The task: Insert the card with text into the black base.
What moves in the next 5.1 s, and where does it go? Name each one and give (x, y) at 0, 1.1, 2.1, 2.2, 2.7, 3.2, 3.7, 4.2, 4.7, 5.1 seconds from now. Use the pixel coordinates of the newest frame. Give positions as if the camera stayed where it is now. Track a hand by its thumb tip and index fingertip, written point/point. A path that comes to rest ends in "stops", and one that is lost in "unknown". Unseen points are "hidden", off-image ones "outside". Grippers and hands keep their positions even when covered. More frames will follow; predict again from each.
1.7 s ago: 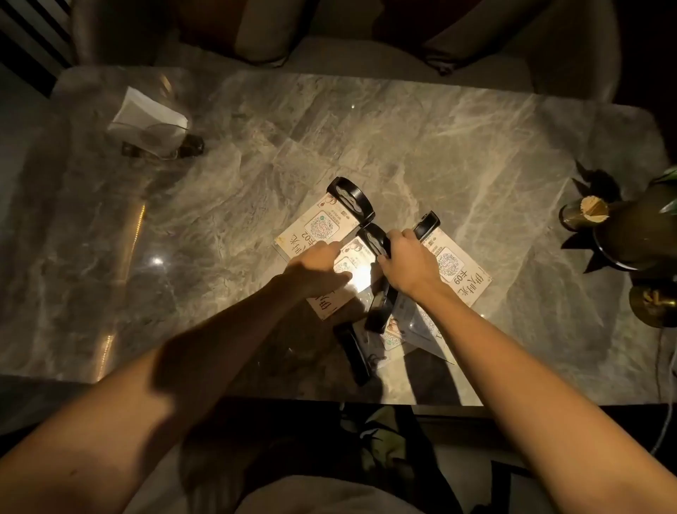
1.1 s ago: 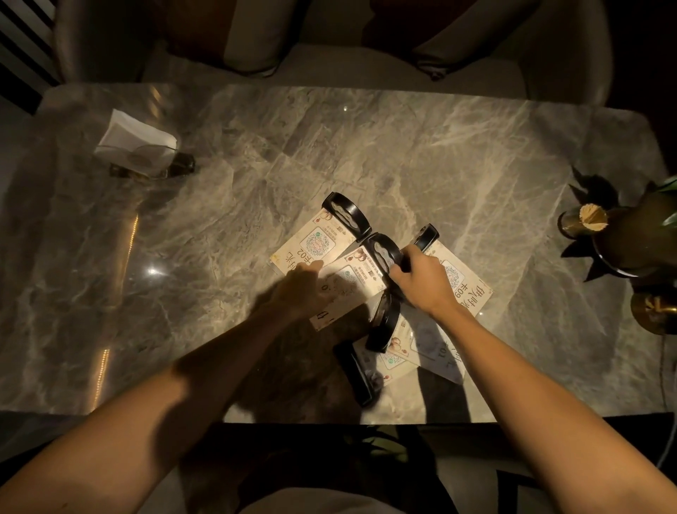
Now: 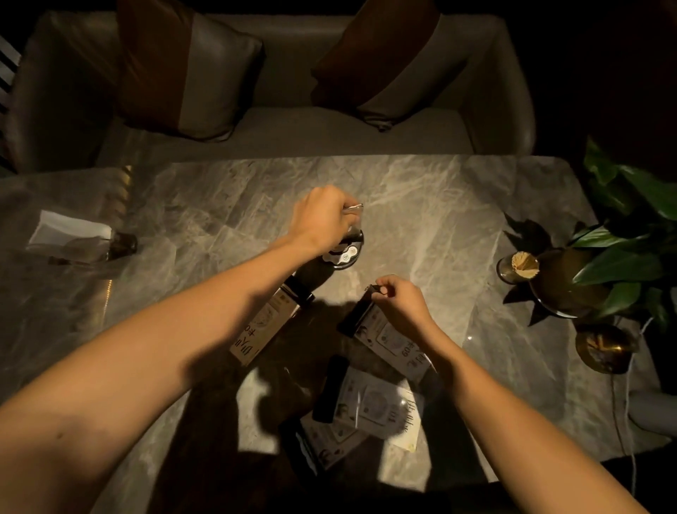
acrylic sign #09 with black base: (387, 337) (388, 331) (401, 287) (396, 290) (392, 298) (394, 291) stops
acrylic sign #01 with black base: (368, 402) (368, 402) (368, 402) (368, 402) (368, 402) (370, 400) (380, 377) (368, 321) (356, 325) (356, 323)
left hand: (351, 219)/(352, 227) (372, 319)/(359, 308) (380, 283)/(368, 256) (385, 270)/(379, 252) (384, 265)/(379, 263) (353, 376)/(339, 353) (337, 370)/(331, 343) (343, 342)/(329, 311) (342, 316)/(342, 306) (334, 398)/(327, 371)
right hand: (379, 297)/(376, 296) (414, 348)/(411, 344) (427, 267)/(418, 257) (416, 268)/(407, 259) (412, 292)/(408, 271) (410, 402)/(427, 400) (426, 409)/(425, 406) (406, 319)/(399, 313) (378, 323)/(372, 306) (381, 413)/(400, 408)

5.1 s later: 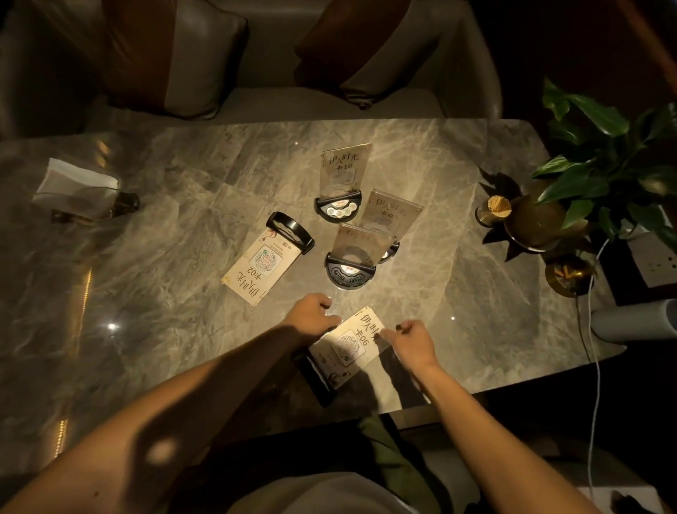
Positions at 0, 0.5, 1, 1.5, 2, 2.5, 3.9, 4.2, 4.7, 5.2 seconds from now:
acrylic sign #06 with black base: (344, 351) (354, 350) (420, 301) (432, 281) (418, 285) stops
acrylic sign #02 with black base: (267, 258) (267, 258) (267, 258) (267, 258) (267, 258) (269, 256) (273, 236) (273, 249) (269, 245) (268, 219)
left hand: (339, 321)/(330, 304) (338, 338)/(332, 342) (391, 293)/(395, 292) (411, 273)/(409, 273) (330, 279)/(329, 288) (239, 261)/(231, 258) (276, 249)/(276, 270) (264, 251)/(266, 254) (268, 208)/(270, 214) (403, 195)/(401, 181)
right hand: (382, 334)/(397, 332) (367, 353)/(369, 358) (443, 297)/(440, 291) (453, 284)/(452, 277) (380, 312)/(381, 310) (271, 280)/(274, 281) (283, 215)/(286, 223) (271, 218)/(275, 222) (282, 195)/(289, 211) (438, 216)/(437, 202)

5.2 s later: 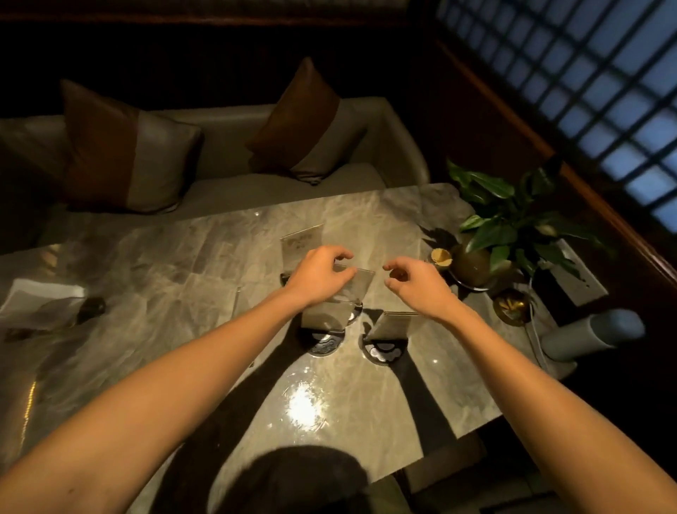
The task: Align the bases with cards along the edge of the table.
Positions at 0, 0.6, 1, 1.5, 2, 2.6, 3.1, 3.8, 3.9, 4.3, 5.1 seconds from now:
acrylic sign #09 with black base: (354, 291) (352, 291) (351, 286) (364, 263) (380, 186) (414, 172) stops
acrylic sign #06 with black base: (388, 336) (388, 323) (385, 311) (409, 264) (428, 155) (450, 164) (444, 177) (442, 178) (443, 177) stops
left hand: (355, 267)/(352, 255) (356, 272)/(359, 270) (357, 259)/(360, 257) (375, 225)/(376, 224) (398, 146)/(396, 142) (429, 139)/(425, 136) (431, 149)/(429, 146) (430, 146)/(425, 135) (426, 147)/(421, 137) (393, 149)/(382, 138) (335, 281)/(326, 271)
right hand: (387, 280)/(384, 267) (404, 287)/(403, 299) (406, 274)/(402, 276) (427, 221)/(424, 222) (461, 120)/(450, 109) (479, 129)/(471, 130) (469, 145)/(462, 146) (469, 153)/(462, 138) (471, 151)/(465, 136) (436, 134)/(431, 112) (322, 241)/(305, 220)

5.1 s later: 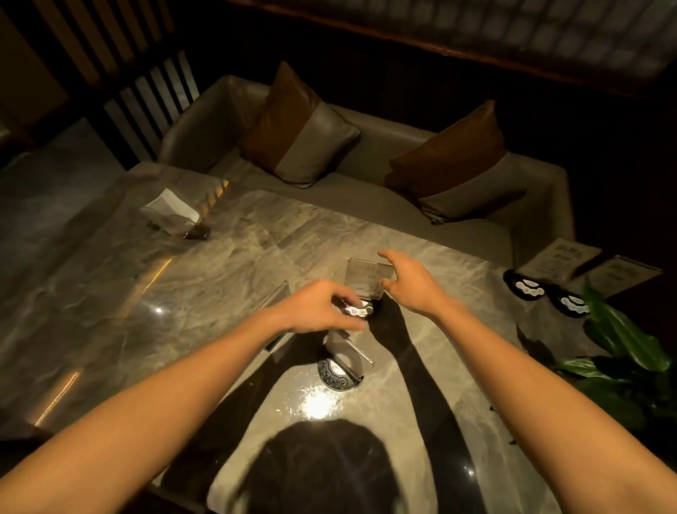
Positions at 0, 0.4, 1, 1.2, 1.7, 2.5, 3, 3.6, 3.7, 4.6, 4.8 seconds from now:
acrylic sign #10 with black base: (364, 286) (360, 287) (453, 261) (482, 258) (494, 262) (498, 260) stops
acrylic sign #01 with black base: (344, 360) (344, 361) (397, 285) (430, 256) (454, 254) stops
acrylic sign #02 with black base: (275, 314) (275, 314) (275, 314) (275, 314) (275, 314) (275, 314) (274, 313) (279, 316) (282, 314) (394, 233) (401, 230)
left hand: (362, 330)/(363, 313) (351, 349)/(357, 339) (417, 252)/(418, 252) (452, 231)/(452, 226) (472, 229)/(472, 224) (350, 254)/(336, 226) (262, 311)/(265, 287) (281, 300)/(293, 269) (277, 297)/(294, 272) (394, 217)/(394, 213) (401, 210)/(400, 206)
right hand: (384, 282)/(380, 253) (381, 273)/(371, 266) (486, 239)/(479, 235) (514, 239)/(508, 237) (526, 244)/(521, 245) (425, 226)/(429, 197) (289, 310)/(289, 297) (262, 334)/(277, 311) (269, 327)/(281, 311) (414, 219)/(411, 218) (423, 213)/(419, 214)

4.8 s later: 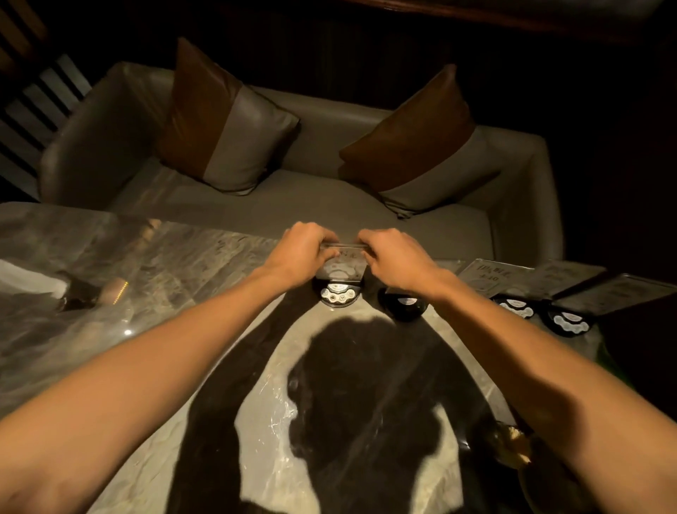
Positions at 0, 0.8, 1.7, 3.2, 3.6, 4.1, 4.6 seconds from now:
acrylic sign #09 with black base: (543, 288) (543, 288) (558, 294) (592, 293) (576, 294) stops
acrylic sign #06 with black base: (603, 302) (603, 302) (593, 305) (631, 307) (636, 303) stops
acrylic sign #02 with black base: (342, 274) (365, 267) stops
left hand: (337, 250)/(337, 242) (522, 249)/(505, 215) (590, 272)/(598, 265) (581, 278)/(581, 251) (492, 281)/(491, 261) (501, 262)/(500, 257) (506, 259)/(506, 256)
right hand: (368, 252)/(363, 253) (568, 230)/(560, 215) (652, 297)/(638, 284) (650, 297)/(638, 277) (593, 254)/(587, 228) (529, 261)/(518, 265) (535, 263)/(522, 265)

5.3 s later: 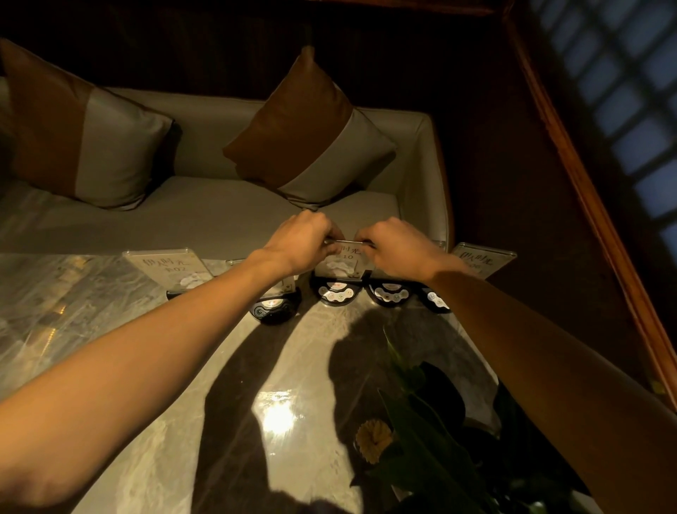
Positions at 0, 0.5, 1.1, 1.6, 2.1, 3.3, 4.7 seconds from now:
acrylic sign #10 with black base: (342, 272) (341, 270) (321, 272) stops
acrylic sign #01 with black base: (273, 296) (273, 296) (262, 290) (257, 273) (266, 269) (268, 277) (268, 277)
acrylic sign #02 with black base: (171, 271) (171, 271) (171, 271) (171, 271) (171, 271) (167, 284) (191, 262)
left hand: (338, 247)/(342, 242) (340, 245)/(346, 239) (268, 286)/(270, 263) (256, 250)/(265, 246) (269, 241)/(282, 235) (156, 274)/(168, 253) (181, 237)/(187, 234)
right hand: (365, 247)/(359, 253) (364, 244)/(359, 248) (300, 248)/(300, 227) (279, 245)/(278, 246) (295, 239)/(291, 240) (185, 253)/(186, 231) (216, 234)/(215, 234)

